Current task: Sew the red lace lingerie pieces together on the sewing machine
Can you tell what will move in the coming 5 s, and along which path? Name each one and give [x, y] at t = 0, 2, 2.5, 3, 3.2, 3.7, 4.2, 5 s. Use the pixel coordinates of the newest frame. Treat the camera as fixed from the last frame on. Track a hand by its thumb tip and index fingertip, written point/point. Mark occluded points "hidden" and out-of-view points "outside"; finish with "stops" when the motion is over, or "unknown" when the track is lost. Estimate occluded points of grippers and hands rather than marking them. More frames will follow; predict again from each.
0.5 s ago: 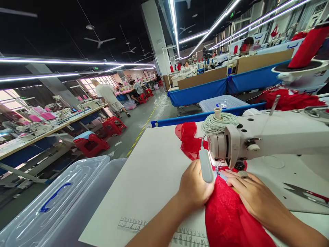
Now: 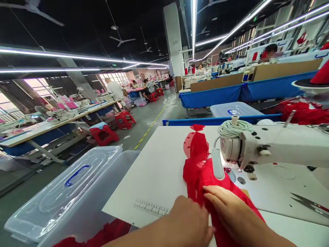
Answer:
red lace lingerie piece: [195, 175] [202, 151] stops
red lace lingerie piece: [226, 196] hidden [244, 233] [244, 225] [247, 229] [243, 225] [233, 228] [244, 227]
red lace lingerie piece: [196, 146] [185, 136] [187, 134] stops

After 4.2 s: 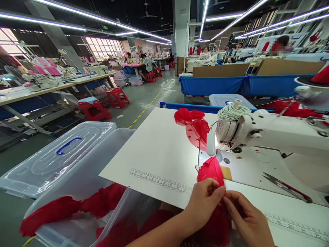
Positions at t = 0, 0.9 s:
red lace lingerie piece: [213, 192] [222, 192]
left hand: [228, 190]/[222, 198] [214, 165]/[223, 173]
right hand: [228, 198]/[227, 202] [234, 179]/[223, 179]

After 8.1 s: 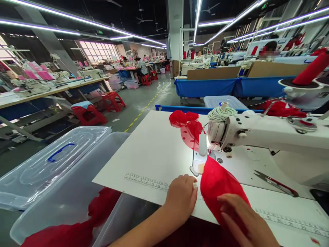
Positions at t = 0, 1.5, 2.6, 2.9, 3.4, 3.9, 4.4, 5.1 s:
red lace lingerie piece: hidden [224, 191] [220, 192] [220, 191] [215, 181] stops
left hand: [194, 190]/[197, 188] [206, 176]/[206, 171] [212, 169]/[209, 174] [209, 171]/[207, 170] [197, 163]/[198, 162] [207, 165]/[210, 168] [200, 165]/[205, 164] [201, 164]/[206, 163]

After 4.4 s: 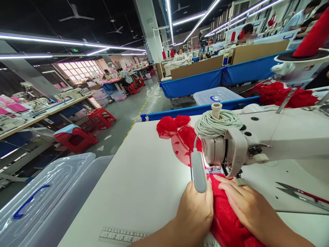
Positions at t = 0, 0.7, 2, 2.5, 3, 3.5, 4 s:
red lace lingerie piece: [226, 216] [228, 218] [226, 218] [225, 207] [224, 206] [225, 207] [228, 208]
left hand: [205, 194]/[211, 188] [205, 191]/[212, 187] [204, 186]/[209, 193] [228, 221]/[208, 215] outside/[219, 192] [237, 244]/[216, 189] [226, 224]/[215, 181]
right hand: [232, 194]/[217, 187] [232, 192]/[217, 186] [228, 193]/[216, 184] [234, 210]/[226, 213] [237, 209]/[227, 211] [239, 202]/[228, 207] [238, 196]/[225, 200]

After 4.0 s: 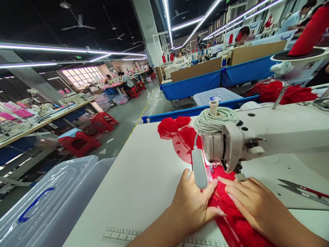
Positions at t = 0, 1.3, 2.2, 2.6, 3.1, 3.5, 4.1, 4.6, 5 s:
left hand: [228, 220]/[216, 179] [238, 231]/[217, 184] [241, 227]/[217, 191] [242, 234]/[219, 185] [236, 220]/[215, 179] [223, 204]/[214, 195] [239, 227]/[218, 184] [237, 219]/[216, 181] [235, 223]/[216, 180]
right hand: [238, 192]/[226, 197] [239, 189]/[225, 190] [242, 190]/[223, 191] [245, 192]/[224, 189] [240, 187]/[220, 183] [242, 187]/[223, 189] [247, 191]/[228, 189] [243, 186]/[225, 184] [240, 185]/[223, 182]

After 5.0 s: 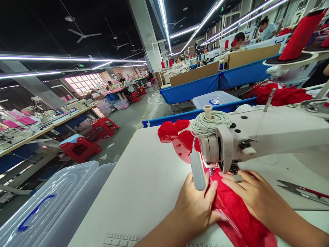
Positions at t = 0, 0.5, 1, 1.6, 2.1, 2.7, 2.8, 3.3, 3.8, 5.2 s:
red lace lingerie piece: [234, 208] [233, 207] [233, 208] [233, 208] [233, 207] [234, 207] [233, 207] [234, 206] [233, 205] [231, 185]
left hand: [235, 225]/[216, 183] [235, 231]/[215, 186] [241, 241]/[216, 186] [241, 241]/[216, 187] [240, 233]/[215, 187] [243, 237]/[218, 189] [244, 239]/[218, 189] [245, 238]/[218, 190] [237, 226]/[218, 185] [215, 187]/[215, 190]
right hand: [240, 187]/[223, 184] [246, 191]/[226, 190] [245, 191]/[225, 188] [245, 190]/[225, 189] [243, 189]/[225, 188] [242, 187]/[224, 187] [241, 187]/[224, 186] [239, 187]/[225, 187] [240, 184]/[228, 188] [240, 185]/[241, 191]

